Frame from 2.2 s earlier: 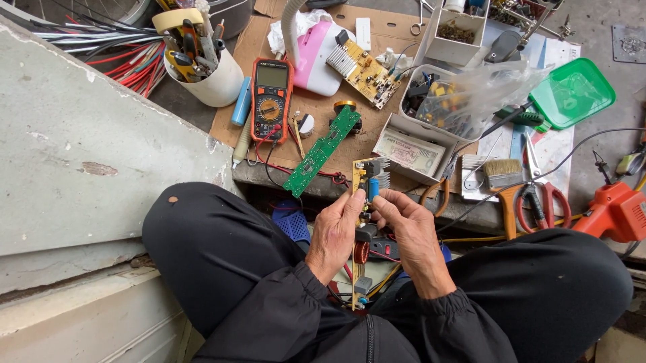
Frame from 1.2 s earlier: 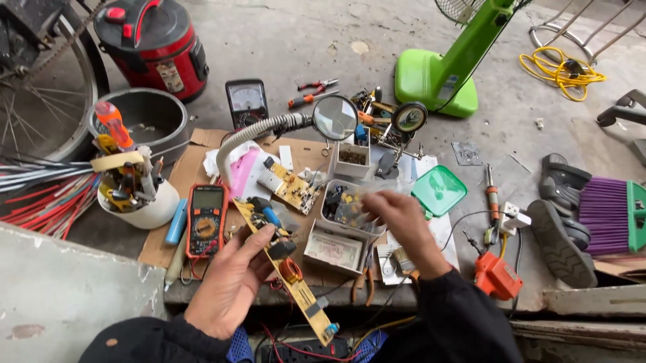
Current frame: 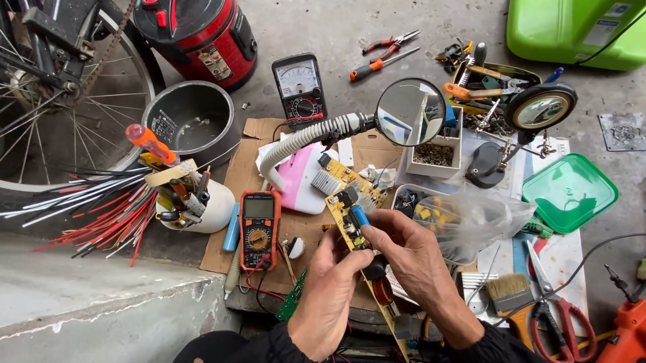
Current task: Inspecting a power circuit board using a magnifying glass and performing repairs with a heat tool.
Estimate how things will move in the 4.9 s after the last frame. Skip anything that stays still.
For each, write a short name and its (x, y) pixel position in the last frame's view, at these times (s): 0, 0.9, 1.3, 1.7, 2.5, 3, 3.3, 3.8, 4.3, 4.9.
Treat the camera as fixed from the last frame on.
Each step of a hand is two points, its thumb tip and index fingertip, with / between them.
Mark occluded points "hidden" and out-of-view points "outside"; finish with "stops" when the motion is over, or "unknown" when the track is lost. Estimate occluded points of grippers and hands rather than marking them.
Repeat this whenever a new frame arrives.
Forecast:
L-shaped power circuit board with heatsink: (367, 257) (366, 256) (367, 256) (368, 255) (352, 267) (353, 293) (360, 295) stops
left hand: (366, 257)/(361, 219) (367, 255)/(362, 223) (368, 256)/(364, 222) (369, 256)/(363, 221) (338, 231)/(355, 229) (358, 253)/(362, 253) (366, 256)/(370, 256) (373, 260)/(379, 255) stops
right hand: (367, 234)/(360, 221) (369, 232)/(360, 222) (370, 231)/(360, 224) (370, 230)/(361, 224) (356, 248)/(353, 221) (443, 221)/(435, 204) (435, 221)/(409, 218) stops

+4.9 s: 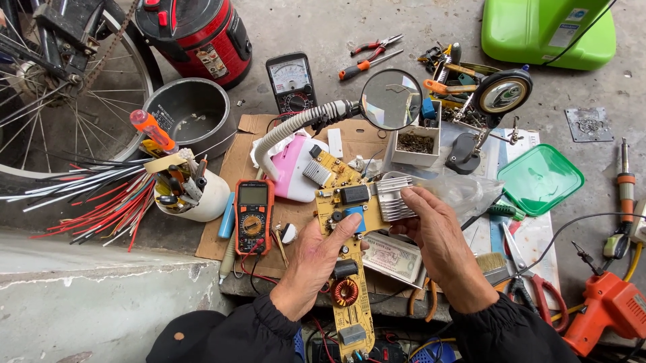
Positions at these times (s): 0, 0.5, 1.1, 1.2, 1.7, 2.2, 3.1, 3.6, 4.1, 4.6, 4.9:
L-shaped power circuit board with heatsink: (347, 257) (347, 257) (347, 256) (347, 248) (346, 251) (348, 252) (362, 262) (357, 275) (357, 300) (379, 317) (365, 322)
left hand: (355, 221)/(361, 219) (356, 222)/(360, 223) (357, 213)/(360, 222) (360, 210)/(360, 224) (353, 208)/(358, 225) (353, 209)/(356, 226) (354, 242)/(348, 230) outside/(332, 336) outside/(312, 358) outside outside/(302, 344)
right hand: (407, 191)/(391, 192) (408, 192)/(391, 193) (407, 186)/(395, 188) (407, 185)/(399, 186) (402, 183)/(394, 185) (402, 185)/(395, 186) (421, 202)/(420, 204) (434, 240)/(430, 241) (433, 304)/(422, 287) (434, 302)/(411, 284) (488, 362)/(462, 311)

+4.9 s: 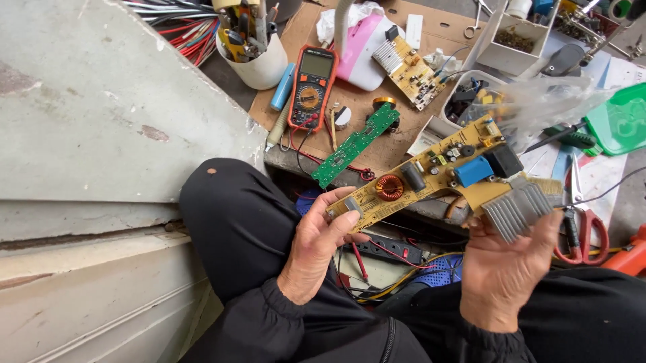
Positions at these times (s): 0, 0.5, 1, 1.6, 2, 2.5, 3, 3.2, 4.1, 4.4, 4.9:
L-shaped power circuit board with heatsink: (429, 176) (448, 177) (440, 179) (439, 186) (449, 187) (503, 155) (447, 151) (436, 153) (410, 157) (413, 148) (427, 150)
orange soldering gun: (633, 255) (633, 255) (633, 255) (633, 255) (633, 255) (633, 255) (633, 255) (633, 255) (633, 255) (633, 255) outside
left hand: (353, 219)/(355, 191) (351, 222)/(363, 192) (349, 222)/(361, 193) (360, 225)/(369, 198) (366, 216)/(360, 191) (457, 163)/(478, 156) (403, 164)/(415, 161) (394, 169)/(405, 171) (391, 160)/(412, 175) (409, 164)/(427, 175) (404, 159)/(432, 172)
right hand: (553, 218)/(526, 190) (580, 252)/(554, 206) (565, 254)/(547, 206) (555, 229)/(530, 206) (556, 234)/(527, 209) (467, 249)/(496, 217) (432, 225)/(426, 200) (414, 231)/(423, 194) (464, 207)/(465, 162) outside (631, 265)/(617, 271)

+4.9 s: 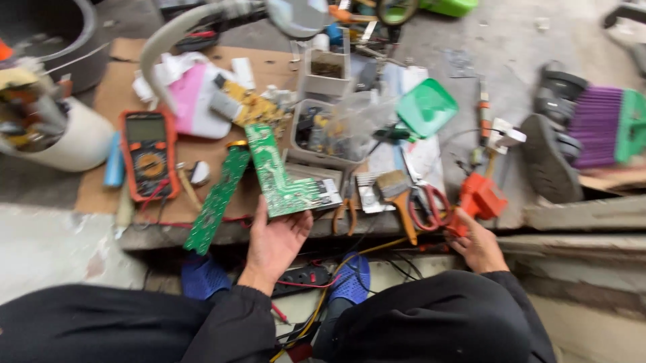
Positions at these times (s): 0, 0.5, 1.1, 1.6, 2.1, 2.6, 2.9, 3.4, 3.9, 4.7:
orange soldering gun: (478, 199) (502, 205) (530, 228) (571, 141) (541, 134) (430, 112) (358, 67) (350, 66) (381, 52) (358, 242)
right hand: (463, 214)/(458, 218) (479, 210)/(481, 211) (473, 227)/(489, 216) (477, 143)/(499, 127) (488, 131)/(495, 131) (391, 132)/(409, 103) (332, 91)/(336, 102) (327, 89)/(331, 94) (348, 77)/(352, 85) (327, 258)/(353, 221)

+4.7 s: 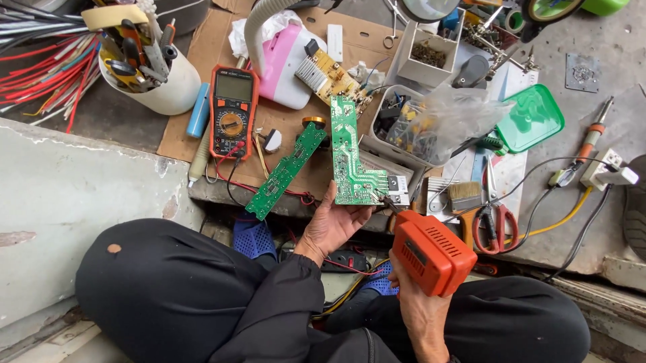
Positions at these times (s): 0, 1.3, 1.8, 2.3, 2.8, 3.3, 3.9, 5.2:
left hand: (332, 186)/(358, 183) (336, 184)/(360, 182) (335, 183)/(361, 180) (334, 182)/(362, 180) (334, 182)/(362, 180) (334, 181)/(362, 181) (335, 182)/(363, 183) (351, 201)/(363, 195)
right hand: (393, 259)/(428, 228) (393, 258)/(407, 243) (394, 257)/(412, 238) (393, 255)/(406, 242) (392, 257)/(407, 241) (392, 256)/(407, 241) (398, 260)/(429, 237) (385, 258)/(397, 244)

